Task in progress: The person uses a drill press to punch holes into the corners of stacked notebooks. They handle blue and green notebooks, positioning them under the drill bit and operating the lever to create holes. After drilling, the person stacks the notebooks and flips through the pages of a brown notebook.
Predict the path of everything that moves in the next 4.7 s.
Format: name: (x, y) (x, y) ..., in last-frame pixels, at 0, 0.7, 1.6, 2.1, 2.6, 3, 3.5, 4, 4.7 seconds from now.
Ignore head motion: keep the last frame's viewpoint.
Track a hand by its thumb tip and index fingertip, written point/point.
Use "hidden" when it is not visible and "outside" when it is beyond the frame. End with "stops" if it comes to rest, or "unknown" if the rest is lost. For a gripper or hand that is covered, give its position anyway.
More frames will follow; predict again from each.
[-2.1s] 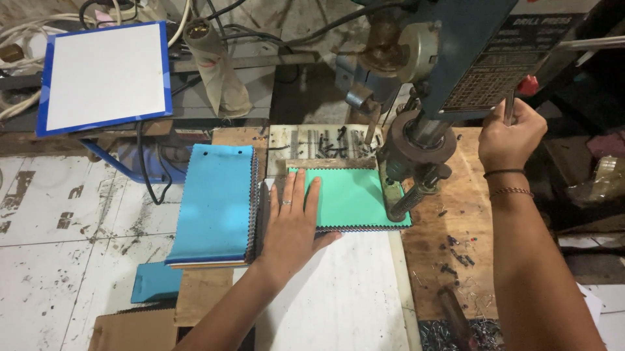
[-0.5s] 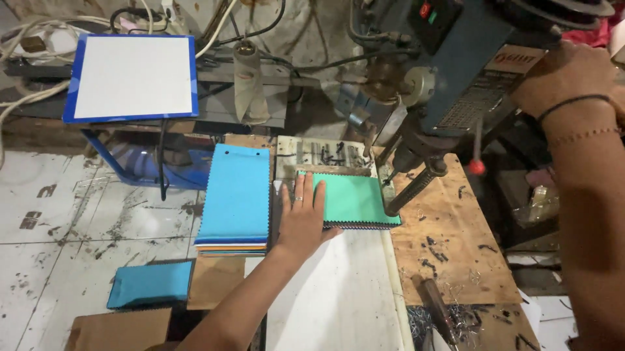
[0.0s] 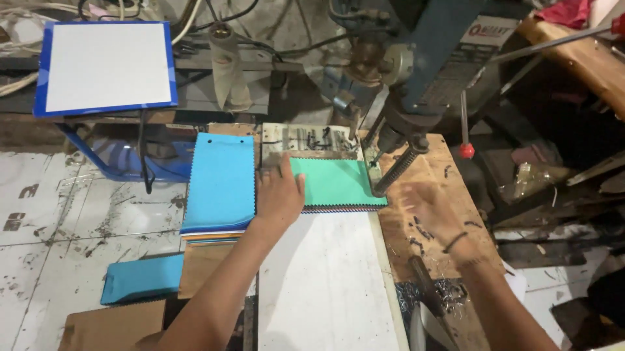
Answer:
green and blue fabric swatch notebook: (334, 183) (341, 201) (336, 326) (339, 328) (337, 326) (336, 323) (334, 328) (339, 333) (336, 333)
brown-handled screwdriver: (430, 294) (430, 294) (430, 294) (430, 294) (403, 258) (383, 262) (367, 263) (443, 281) (434, 312)
left hand: (301, 177)/(284, 156) (326, 201)/(291, 200) (329, 266)/(301, 264) (362, 286)/(317, 257) (342, 260)/(324, 272) (341, 258)/(327, 244) (344, 263)/(327, 244) (344, 272)/(325, 248) (337, 267)/(323, 248)
right hand: (406, 190)/(399, 188) (391, 190)/(388, 188) (369, 269)/(363, 256) (418, 277)/(415, 253) (448, 295)/(464, 265) (418, 302)/(426, 272) (380, 291)/(381, 265) (441, 252)/(442, 222) (345, 270)/(343, 260)

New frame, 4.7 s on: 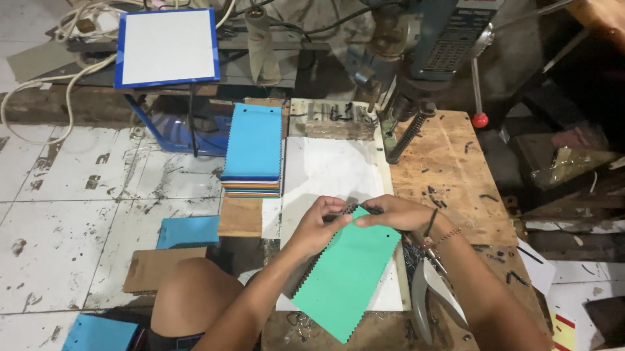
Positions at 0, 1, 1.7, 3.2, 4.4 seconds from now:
green and blue fabric swatch notebook: (347, 274) (349, 229) (340, 233) (350, 235) (352, 233)
left hand: (350, 219)/(340, 205) (320, 272)/(308, 238) (324, 282)/(315, 247) (377, 244)/(377, 215) (343, 235)/(328, 235)
right hand: (357, 221)/(357, 216) (382, 220)/(373, 192) (374, 204)/(379, 192) (357, 295)/(351, 324) (361, 242)/(384, 244)

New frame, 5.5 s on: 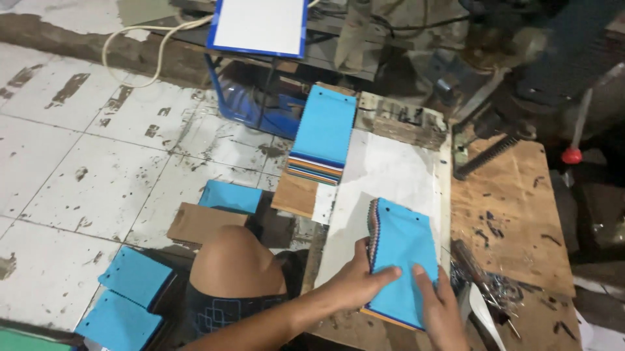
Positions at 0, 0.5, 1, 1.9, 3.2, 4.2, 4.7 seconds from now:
green and blue fabric swatch notebook: (401, 263) (347, 113) (327, 110) (321, 103) stops
stack of blue swatch notebooks: (322, 132) (322, 132) (322, 132) (322, 132) (313, 152) stops
left hand: (400, 266)/(372, 243) (341, 121)/(323, 98) (317, 108)/(303, 104) (296, 105)/(294, 111) (306, 155)/(291, 146) (302, 153)/(289, 126) (304, 153)/(290, 127)
right hand: (419, 263)/(440, 268) (349, 113)/(364, 104) (326, 111)/(346, 111) (333, 137)/(337, 116) (316, 156)/(319, 133) (320, 152)/(321, 136) (319, 153)/(322, 137)

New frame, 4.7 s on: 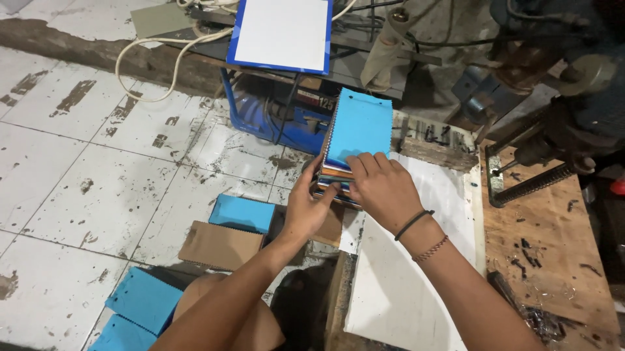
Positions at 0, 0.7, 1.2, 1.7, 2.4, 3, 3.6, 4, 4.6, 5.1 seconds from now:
brown fabric swatch notebook: (221, 246) (221, 246) (221, 246) (221, 246) (236, 247) (247, 239) (390, 312) (434, 267) stops
left hand: (338, 184)/(321, 154) (347, 155)/(331, 132) (334, 144)/(324, 129) (218, 188)/(213, 182) (212, 244)/(203, 243) (242, 253)/(237, 243) (419, 272)/(417, 263) (454, 221)/(454, 192) (389, 322)/(411, 312) (408, 331)/(419, 317)
right hand: (351, 183)/(355, 165) (381, 147)/(378, 141) (376, 150)/(383, 136) (242, 213)/(239, 196) (240, 271)/(239, 258) (251, 251)/(244, 221) (413, 317)/(406, 288) (469, 276)/(465, 270) (456, 332)/(459, 321) (459, 329)/(461, 321)

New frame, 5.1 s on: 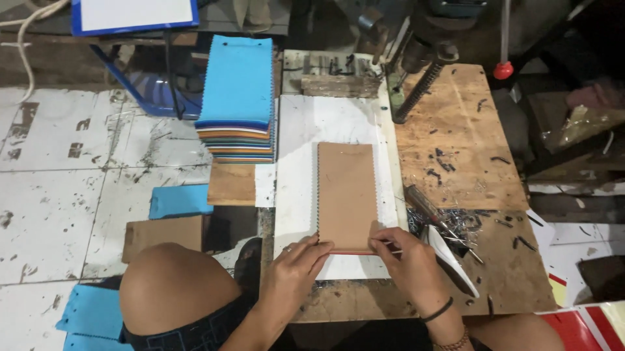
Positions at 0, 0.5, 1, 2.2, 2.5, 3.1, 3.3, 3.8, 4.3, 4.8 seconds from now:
brown fabric swatch notebook: (347, 198) (354, 202) (358, 203) (354, 202) (358, 207) (357, 207) (357, 207) (357, 211) (354, 209) (353, 207)
gray and white plier stapler: (449, 258) (431, 267) (433, 237) (363, 162) (361, 168) (355, 160) (352, 156) (354, 174) (350, 166) (347, 162)
left hand: (325, 260)/(330, 245) (332, 264)/(337, 251) (339, 269)/(348, 254) (346, 249)/(349, 236) (339, 150)/(337, 143) (343, 148)/(339, 148) (341, 149)/(337, 152) (338, 149)/(337, 153) stops
right hand: (374, 246)/(376, 238) (428, 255)/(431, 252) (425, 254)/(430, 228) (363, 163)/(368, 152) (364, 171)/(367, 156) (363, 163)/(362, 153) (357, 158)/(361, 152) (354, 170)/(357, 155) (355, 164)/(358, 154) (353, 161)/(356, 151)

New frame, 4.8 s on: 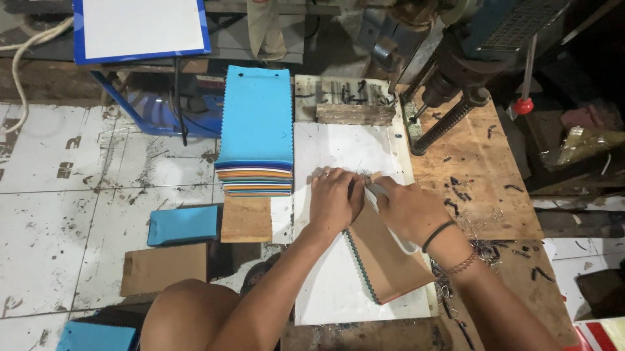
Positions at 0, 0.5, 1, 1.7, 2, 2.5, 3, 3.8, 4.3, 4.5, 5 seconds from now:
brown fabric swatch notebook: (383, 246) (382, 246) (384, 244) (381, 245) (384, 241) (396, 246) (394, 245) (381, 227) (376, 227) stops
gray and white plier stapler: (385, 206) (387, 213) (386, 201) (391, 213) (441, 249) (462, 267) (484, 285) stops
left hand: (362, 180)/(359, 181) (361, 179)/(358, 180) (364, 181)/(361, 183) (363, 184)/(358, 185) (363, 185)/(360, 182) (355, 211)/(352, 194) (350, 205)/(344, 190) (364, 292)/(368, 275) (356, 292)/(365, 272) (354, 294)/(356, 268) (359, 281)/(353, 266)
right hand: (382, 198)/(381, 185) (379, 199)/(378, 185) (384, 203)/(380, 191) (386, 209)/(384, 186) (429, 210)/(422, 194) (413, 210)/(412, 196) (403, 180)/(405, 169) (403, 293)/(402, 270) (410, 291)/(408, 263) (412, 293)/(408, 268) (412, 283)/(410, 271)

